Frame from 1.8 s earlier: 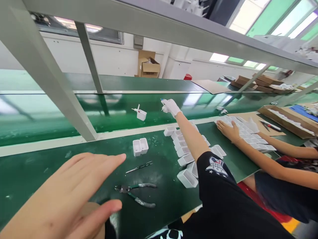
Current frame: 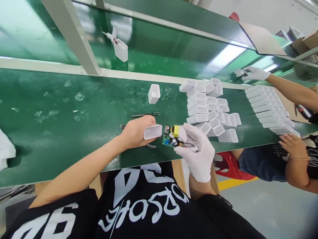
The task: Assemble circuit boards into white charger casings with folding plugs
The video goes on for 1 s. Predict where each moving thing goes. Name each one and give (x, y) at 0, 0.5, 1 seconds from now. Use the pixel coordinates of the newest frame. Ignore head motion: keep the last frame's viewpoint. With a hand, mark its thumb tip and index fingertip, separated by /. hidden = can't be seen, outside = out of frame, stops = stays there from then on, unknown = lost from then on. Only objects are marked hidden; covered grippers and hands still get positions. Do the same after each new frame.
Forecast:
circuit board with wired white plug: (172, 136) (167, 144) (160, 143)
left hand: (158, 135)/(153, 130) (158, 133)/(165, 126) (155, 136)/(166, 124)
right hand: (169, 149)/(181, 127) (163, 156)/(179, 133) (158, 150)/(163, 145)

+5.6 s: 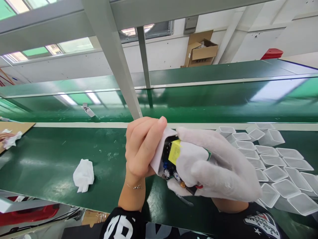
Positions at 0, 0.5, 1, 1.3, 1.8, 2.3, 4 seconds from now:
circuit board with wired white plug: hidden hidden (169, 140) (175, 138) (167, 130) (148, 135) (167, 131)
white charger casing: hidden hidden (158, 138) (166, 136) (166, 130) (148, 137) (167, 132)

